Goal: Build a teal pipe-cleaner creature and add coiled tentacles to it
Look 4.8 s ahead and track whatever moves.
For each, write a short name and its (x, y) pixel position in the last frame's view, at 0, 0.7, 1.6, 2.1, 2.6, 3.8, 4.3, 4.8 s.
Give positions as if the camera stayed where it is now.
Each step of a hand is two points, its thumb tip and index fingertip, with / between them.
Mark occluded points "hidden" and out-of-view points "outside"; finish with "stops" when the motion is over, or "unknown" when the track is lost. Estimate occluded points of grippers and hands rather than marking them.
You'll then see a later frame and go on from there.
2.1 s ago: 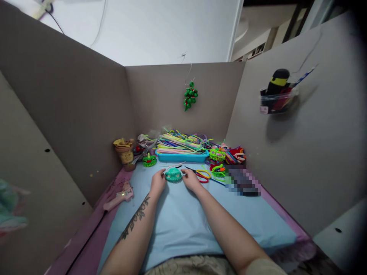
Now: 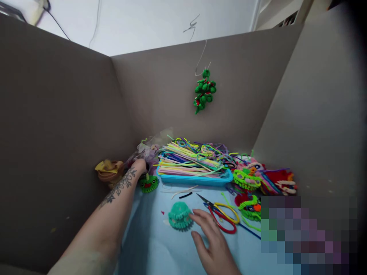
left hand: (149, 166)/(147, 167) (147, 170)/(144, 171) (148, 161)/(146, 161) (145, 171)/(144, 172) (149, 163)/(148, 165) (185, 243)/(183, 233) (181, 238)/(181, 230) (176, 232)/(174, 224)
right hand: (197, 232)/(190, 216) (193, 241)/(185, 229) (193, 246)/(184, 237) (192, 246)/(184, 239) (187, 251)/(181, 244) (186, 251)/(180, 247) (195, 236)/(192, 237) (190, 247)/(186, 249)

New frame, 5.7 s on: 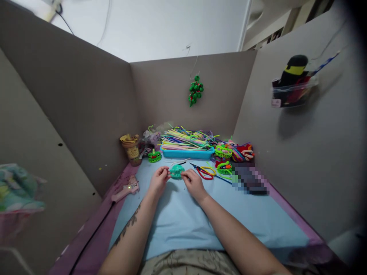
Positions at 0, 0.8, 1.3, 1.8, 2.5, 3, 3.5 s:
pink hot glue gun: (127, 189) (130, 188) (130, 185) (131, 176) (197, 168) (192, 171) (187, 175)
left hand: (168, 169)/(168, 169) (127, 195)/(124, 193) (127, 191)/(122, 189) (131, 184)/(127, 185) (172, 175)/(171, 167) (169, 170)/(170, 169) (171, 171)/(169, 169)

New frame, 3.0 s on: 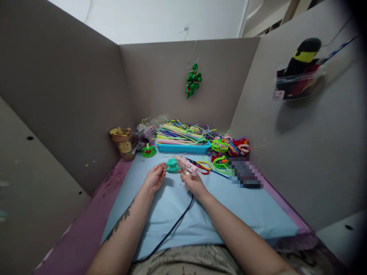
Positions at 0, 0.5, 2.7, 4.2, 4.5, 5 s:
pink hot glue gun: (189, 166) (183, 171) (181, 175) stops

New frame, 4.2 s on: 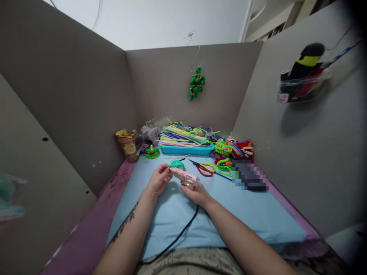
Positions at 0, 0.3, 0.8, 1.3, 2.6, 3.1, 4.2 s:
pink hot glue gun: (185, 177) (186, 178) (186, 178) (186, 179) (185, 179) (185, 178) (203, 167)
right hand: (180, 186)/(172, 172) (181, 187)/(173, 171) (180, 187)/(173, 172) (180, 187)/(173, 172) (180, 187)/(172, 173) (179, 187)/(171, 173) (193, 173)/(192, 167)

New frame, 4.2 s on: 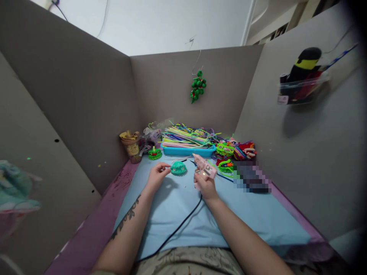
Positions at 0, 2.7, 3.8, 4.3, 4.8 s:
pink hot glue gun: (204, 167) hidden (198, 163) (198, 165) (197, 166)
left hand: (171, 169)/(170, 167) (173, 167)/(174, 166) (173, 165)/(172, 164) (174, 170)/(175, 169) (175, 172)/(177, 171)

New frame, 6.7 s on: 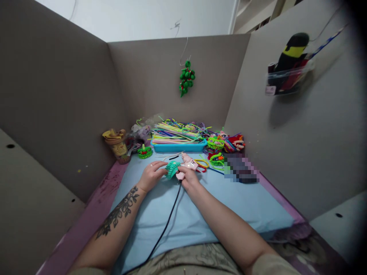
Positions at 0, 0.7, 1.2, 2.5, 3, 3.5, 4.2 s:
teal pipe-cleaner creature: (171, 169) (172, 167) (173, 168) (164, 160) (166, 165) (166, 165) (167, 168)
pink hot glue gun: (188, 163) (189, 163) (189, 162) (189, 162) (180, 166) (176, 168) (183, 166)
left hand: (166, 172)/(168, 172) (165, 168)/(163, 164) (166, 169)/(164, 165) (161, 163)/(155, 157) (169, 168)/(158, 158) stops
right hand: (178, 167)/(181, 167) (178, 167)/(181, 166) (177, 167)/(181, 167) (178, 165)/(182, 160) (175, 168)/(176, 162) (175, 170)/(173, 165) (175, 168)/(177, 161)

